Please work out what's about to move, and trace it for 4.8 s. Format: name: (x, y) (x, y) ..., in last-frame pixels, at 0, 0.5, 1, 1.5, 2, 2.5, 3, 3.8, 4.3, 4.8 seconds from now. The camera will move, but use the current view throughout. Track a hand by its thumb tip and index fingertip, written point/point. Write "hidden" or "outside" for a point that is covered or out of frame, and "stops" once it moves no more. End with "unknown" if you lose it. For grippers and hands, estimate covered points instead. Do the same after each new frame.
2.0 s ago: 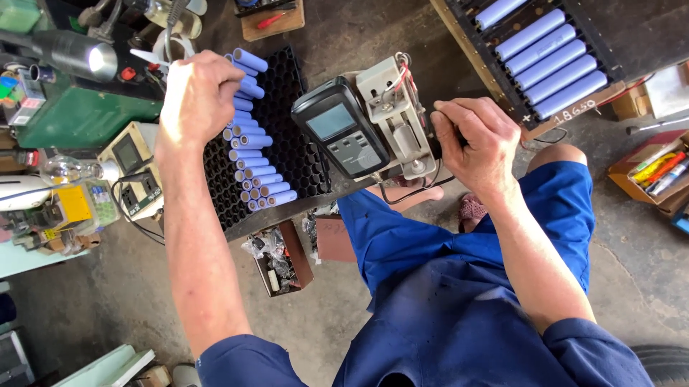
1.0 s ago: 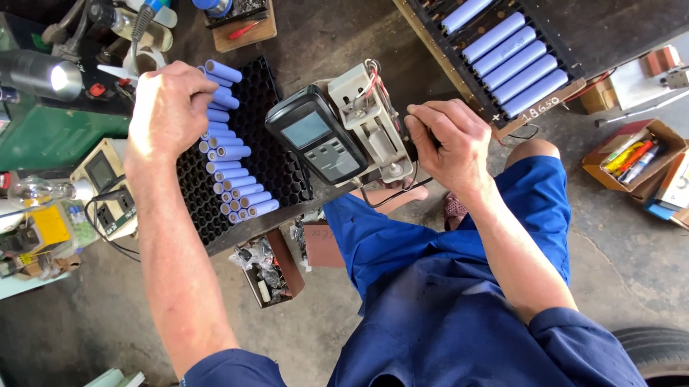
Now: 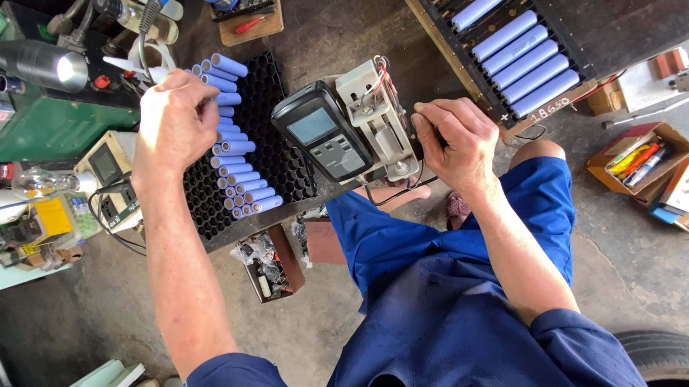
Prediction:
lavender battery cell: hidden (166, 104) (169, 114) (194, 100) (225, 107) hidden hidden hidden hidden hidden
lavender battery cell: (477, 11) (477, 11) (477, 11) (477, 11) (477, 11) (477, 11) (488, 37) (511, 89) (410, 122) (383, 131)
left hand: (207, 102)/(219, 95) (154, 129)/(146, 129) (177, 141)/(169, 126) (202, 106)/(176, 86) (226, 109)/(223, 107) (268, 66)/(276, 52) (449, 37)/outside (467, 136)/(463, 131) (351, 168)/(350, 154) (357, 124)/(354, 112)
right hand: (416, 111)/(418, 110) (418, 113)/(419, 110) (420, 113)/(421, 110) (418, 112)/(418, 111) (418, 114)/(418, 114) (425, 118)/(425, 112) (425, 123)/(426, 114) (495, 121)/(497, 79) (391, 139)/(420, 112) (362, 159)/(378, 130)

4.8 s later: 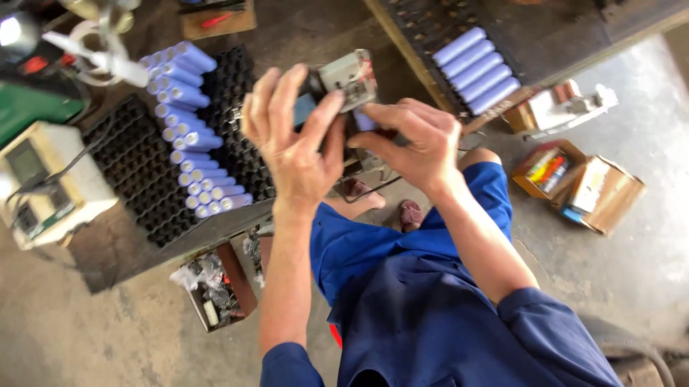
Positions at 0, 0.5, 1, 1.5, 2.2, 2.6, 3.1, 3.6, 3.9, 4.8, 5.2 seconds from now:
lavender battery cell: (364, 118) (365, 127) (362, 126) (362, 123) (364, 126) (365, 125) (369, 126) (377, 129) (380, 175) (128, 199) (133, 162)
left hand: (344, 107)/(343, 93) (345, 104)/(346, 96) (346, 110)/(350, 108) (346, 112)/(345, 104) (263, 138)/(254, 90) (276, 136)/(262, 89) (352, 106)/(352, 117) (348, 125)/(347, 109) (383, 185)/(374, 161) (136, 203)/(97, 186) (137, 167)/(100, 150)
right hand: (349, 140)/(366, 111) (353, 143)/(367, 115) (354, 141)/(368, 119) (355, 141)/(370, 114) (356, 141)/(371, 109) (356, 142)/(370, 110) (359, 138)/(364, 120) (368, 140)/(376, 128) (388, 168)/(382, 165) (390, 120)/(392, 117) (390, 118)/(390, 116)

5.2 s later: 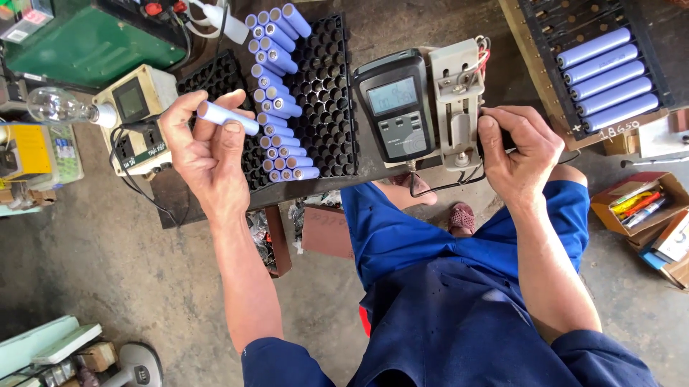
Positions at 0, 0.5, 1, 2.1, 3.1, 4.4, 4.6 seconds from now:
lavender battery cell: (228, 118) (242, 67) (263, 51) hidden hidden hidden hidden
lavender battery cell: (593, 48) (593, 48) (593, 48) (593, 48) hidden (464, 108) (462, 111)
left hand: (234, 125)/(204, 102) (249, 75)/(239, 56) (259, 60)/(264, 23) (284, 66)/(281, 68) (591, 33)/(656, 5) (434, 99)/(434, 85) (439, 96)/(442, 81)
right hand: (485, 116)/(485, 114) (486, 113)/(484, 110) (484, 112)/(483, 109) (493, 114)/(488, 113) (497, 133)/(508, 153) (439, 123)/(468, 101) (440, 124)/(465, 100)

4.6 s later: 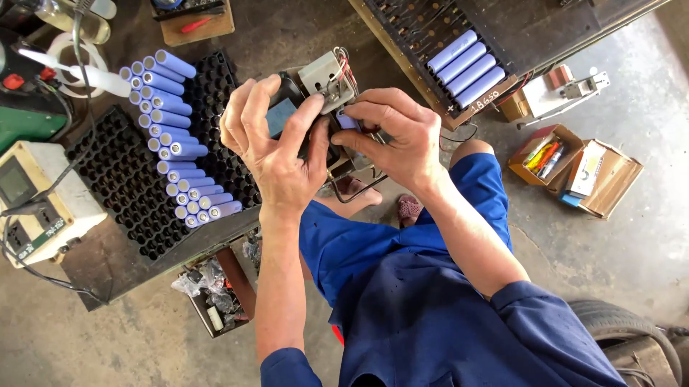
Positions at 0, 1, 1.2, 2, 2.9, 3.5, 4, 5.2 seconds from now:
lavender battery cell: (347, 121) (348, 124) (347, 125) (348, 127) (353, 130) (274, 162) (193, 195) (133, 178)
left hand: (323, 113)/(321, 98) (325, 111)/(327, 109) (314, 128)/(305, 100) (273, 146)/(254, 97) (329, 116)/(329, 121) (346, 176)/(351, 148) (200, 206)/(196, 192) (147, 172)/(111, 168)
right hand: (333, 138)/(347, 111) (337, 137)/(350, 113) (340, 141)/(355, 111) (339, 146)/(356, 108) (348, 139)/(351, 114) (360, 152)/(364, 138) (369, 163)/(373, 146) (378, 111)/(371, 112)

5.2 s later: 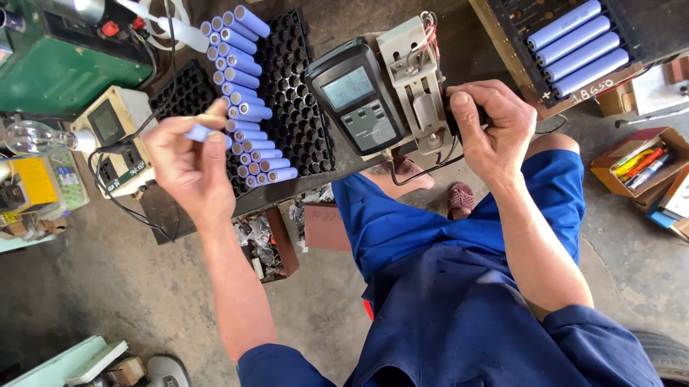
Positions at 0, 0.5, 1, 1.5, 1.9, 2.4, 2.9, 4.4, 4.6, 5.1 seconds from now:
lavender battery cell: (207, 135) (258, 130) hidden hidden hidden hidden hidden hidden hidden hidden
lavender battery cell: (563, 25) (563, 25) (563, 25) (563, 25) (556, 39) (544, 62) (427, 104) (415, 101) stops
left hand: (218, 130)/(189, 124) (272, 126)/(261, 126) (274, 138)/(263, 117) (514, 68)/outside (594, 4)/outside (523, 94)/(549, 55) (386, 110)/(385, 90) (367, 100)/(359, 63) (311, 107)/(303, 54) (312, 113)/(305, 58)
right hand: (458, 92)/(450, 92) (457, 94)/(451, 91) (461, 93)/(451, 96) (465, 107)/(475, 130) (475, 116)/(481, 127) (508, 93)/(505, 85) (413, 115)/(437, 84) (407, 120)/(426, 87) (409, 118)/(427, 89) (405, 121)/(425, 90)

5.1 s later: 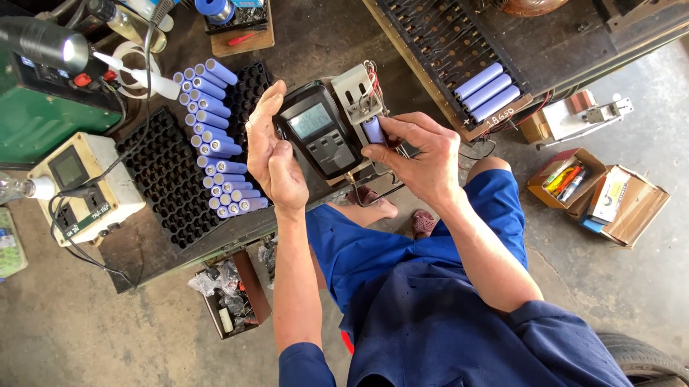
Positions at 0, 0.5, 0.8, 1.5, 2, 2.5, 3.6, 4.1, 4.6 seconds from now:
lavender battery cell: (374, 131) (374, 131) (372, 133) (382, 136) (336, 183) (188, 132) hidden hidden hidden
left hand: (286, 143)/(278, 98) (345, 125)/(335, 100) (354, 115)/(356, 116) (360, 132)/(357, 109) (336, 197)/(334, 186) (189, 130)/(159, 127) (396, 110)/(404, 91) (487, 76)/(500, 70) (477, 76)/(502, 61)
right hand: (366, 147)/(379, 121) (365, 145)/(377, 122) (368, 144)/(372, 124) (378, 142)/(383, 130) (387, 193)/(393, 166) (401, 119)/(403, 117) (412, 112)/(407, 116) (402, 135)/(412, 145) (410, 125)/(422, 118)

